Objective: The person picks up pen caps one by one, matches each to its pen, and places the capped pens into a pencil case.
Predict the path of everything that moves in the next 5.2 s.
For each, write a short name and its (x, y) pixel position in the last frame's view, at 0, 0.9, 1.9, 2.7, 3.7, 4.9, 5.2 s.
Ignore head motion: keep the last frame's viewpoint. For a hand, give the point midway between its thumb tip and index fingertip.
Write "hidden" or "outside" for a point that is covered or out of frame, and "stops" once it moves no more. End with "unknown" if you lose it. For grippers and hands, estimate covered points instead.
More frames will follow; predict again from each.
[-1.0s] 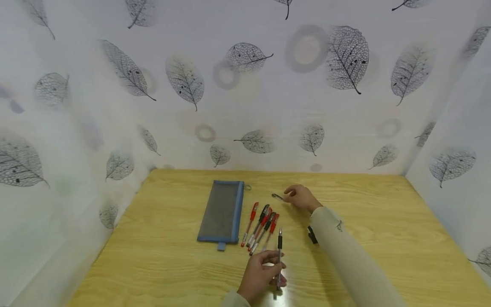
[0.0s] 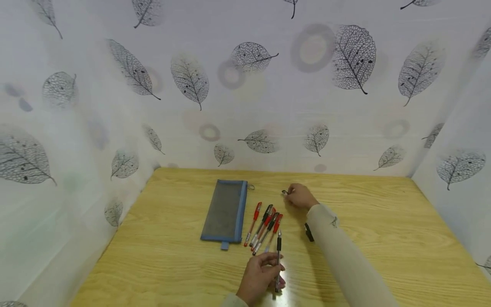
black gel pen: (278, 260) (277, 256) (276, 256) (278, 255) (280, 251) (283, 234) (282, 233)
black pen cap: (285, 194) (292, 211) (284, 220) (285, 227) (286, 225) (286, 215) (285, 215)
left hand: (284, 262) (282, 257) (282, 258) (283, 258) (282, 255) (280, 245) (279, 245)
right hand: (286, 195) (290, 208) (284, 217) (283, 225) (284, 225) (288, 214) (289, 213)

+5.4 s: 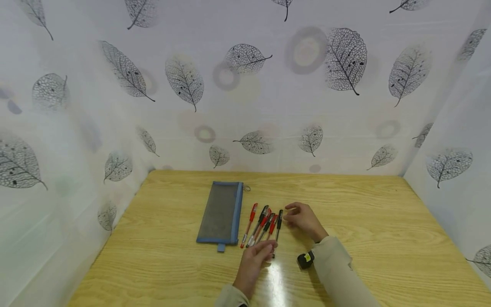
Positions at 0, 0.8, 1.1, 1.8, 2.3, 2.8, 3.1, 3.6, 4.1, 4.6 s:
left hand: (274, 244) (237, 208) (236, 209) (229, 216) (227, 207) stops
right hand: (285, 213) (289, 215) (288, 217) (287, 218) (285, 220) (281, 223) (279, 224) (280, 226) (282, 222) (285, 218)

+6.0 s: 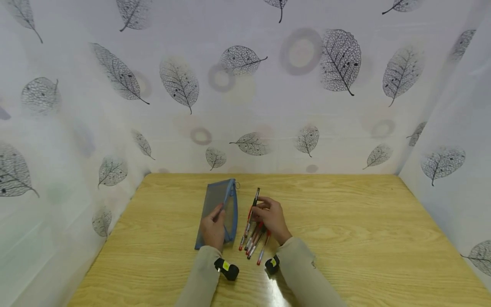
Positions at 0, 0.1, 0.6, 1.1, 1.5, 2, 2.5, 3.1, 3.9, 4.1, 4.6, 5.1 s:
black gel pen: (252, 213) (248, 212) (234, 217) hidden hidden hidden hidden hidden hidden hidden hidden hidden
black pen cap: (258, 193) (253, 192) (237, 194) hidden hidden hidden hidden hidden hidden hidden hidden hidden
red gel pen: (265, 243) (265, 243) (265, 243) (265, 243) (265, 243) (265, 243) (265, 243) (266, 239) (275, 240) (276, 240) (280, 239) (283, 237)
right hand: (253, 204) (249, 202) (234, 204) (233, 204) (243, 204) (263, 211) (274, 222) (273, 225) (276, 225) (277, 226) (278, 224) (280, 222)

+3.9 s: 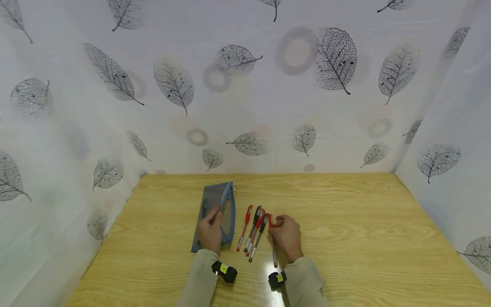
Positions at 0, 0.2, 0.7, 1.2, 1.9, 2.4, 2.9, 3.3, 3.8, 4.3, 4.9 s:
red gel pen: (272, 240) (274, 240) (277, 239) (280, 238) (278, 234) (277, 230) (271, 223) (249, 217) (234, 214) (224, 214) hidden
right hand: (274, 225) (274, 226) (275, 224) (278, 222) (279, 220) (280, 219) (273, 213) (251, 206) (233, 204) (226, 210) (230, 210)

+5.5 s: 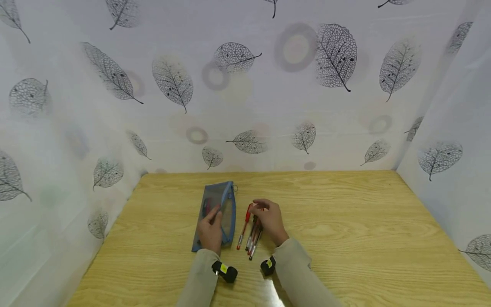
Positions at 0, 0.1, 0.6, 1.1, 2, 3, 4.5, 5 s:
black gel pen: (256, 239) (256, 239) (256, 239) (259, 236) (261, 236) (268, 237) (270, 226) (260, 217)
right hand: (252, 205) (256, 206) (267, 214) (265, 220) (265, 222) (270, 224) (269, 215) (259, 208)

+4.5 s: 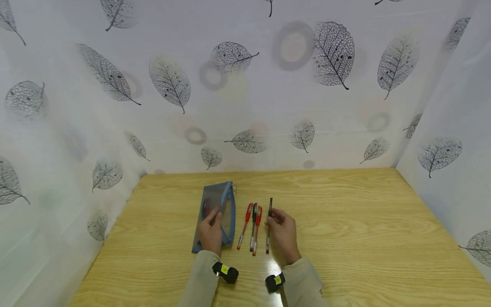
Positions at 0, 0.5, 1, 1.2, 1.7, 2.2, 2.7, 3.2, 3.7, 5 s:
black gel pen: (269, 226) (259, 217) (243, 206) (236, 210) (224, 214) hidden hidden hidden hidden hidden
right hand: (268, 214) (259, 208) (243, 198) (236, 199) (227, 206) (233, 204) (248, 203) (262, 210) (262, 217) (262, 220)

